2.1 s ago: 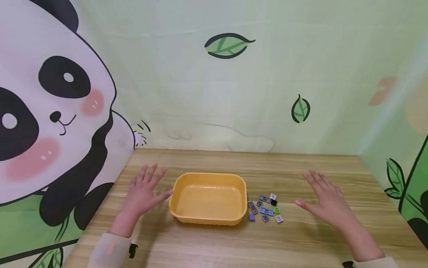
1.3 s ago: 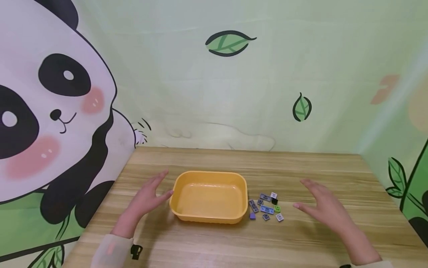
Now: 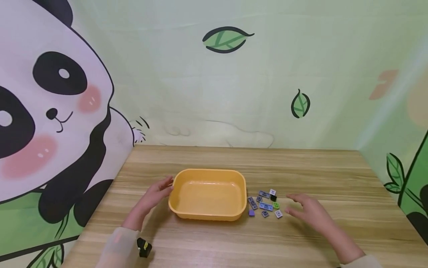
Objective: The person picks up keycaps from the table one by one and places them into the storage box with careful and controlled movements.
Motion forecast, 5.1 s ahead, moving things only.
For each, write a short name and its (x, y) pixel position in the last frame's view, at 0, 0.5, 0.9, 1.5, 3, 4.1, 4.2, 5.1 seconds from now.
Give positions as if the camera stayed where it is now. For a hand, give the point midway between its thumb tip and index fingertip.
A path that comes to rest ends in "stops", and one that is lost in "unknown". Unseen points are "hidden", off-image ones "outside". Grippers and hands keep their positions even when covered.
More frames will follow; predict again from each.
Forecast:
white keycap: (278, 214) (278, 214) (278, 214) (280, 214) (280, 207) (275, 192) (275, 190) (265, 172)
right hand: (277, 197) (273, 204) (272, 208) (269, 209) (272, 203) (267, 189) (266, 187) (257, 170)

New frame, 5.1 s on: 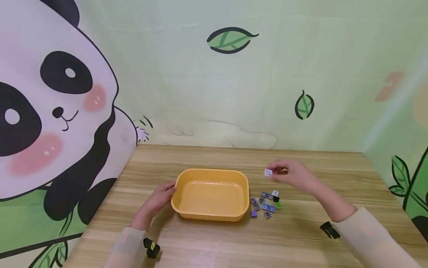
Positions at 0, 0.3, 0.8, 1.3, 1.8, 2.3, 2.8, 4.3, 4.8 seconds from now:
white keycap: (268, 173) (261, 169) (247, 164) (226, 161) (214, 161) (201, 163) (193, 167) (190, 186) (188, 189)
right hand: (260, 171) (254, 168) (242, 163) (223, 161) (211, 160) (199, 161) (192, 165) (189, 183) (189, 186)

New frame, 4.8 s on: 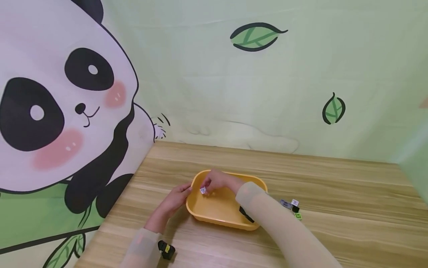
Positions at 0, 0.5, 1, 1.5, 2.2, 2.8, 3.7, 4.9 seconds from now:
right hand: (203, 187) (204, 189) (204, 188) (208, 177) (231, 169) (273, 184) (290, 209) (289, 210)

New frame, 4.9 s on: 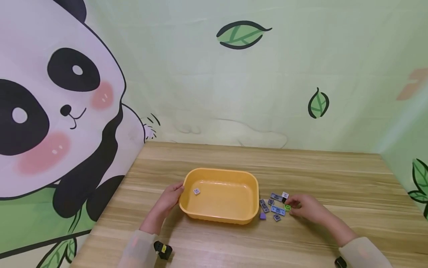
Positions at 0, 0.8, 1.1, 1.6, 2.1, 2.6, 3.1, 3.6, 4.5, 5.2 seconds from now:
green keycap: (288, 208) (289, 206) (290, 200) (284, 191) (266, 180) (244, 171) (234, 169) (223, 168) (209, 178) (207, 185)
right hand: (279, 203) (281, 201) (281, 196) (275, 187) (259, 176) (240, 169) (230, 168) (220, 167) (208, 175) (204, 181)

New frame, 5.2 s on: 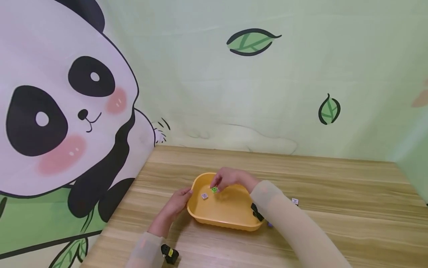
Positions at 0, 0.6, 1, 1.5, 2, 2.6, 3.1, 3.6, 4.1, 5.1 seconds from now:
green keycap: (215, 189) (214, 194) (214, 197) stops
right hand: (212, 185) (213, 190) (213, 194) (213, 190) (225, 168) (275, 179) (294, 196) (290, 199) stops

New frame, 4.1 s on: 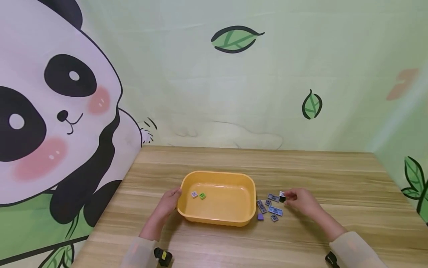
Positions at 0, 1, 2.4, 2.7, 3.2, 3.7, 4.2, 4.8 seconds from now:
black keycap: (282, 199) (282, 199) (247, 183) (238, 181) (226, 179) (218, 179) (213, 176) (212, 178)
right hand: (277, 193) (275, 194) (242, 181) (234, 178) (223, 177) (216, 177) (210, 174) (210, 176)

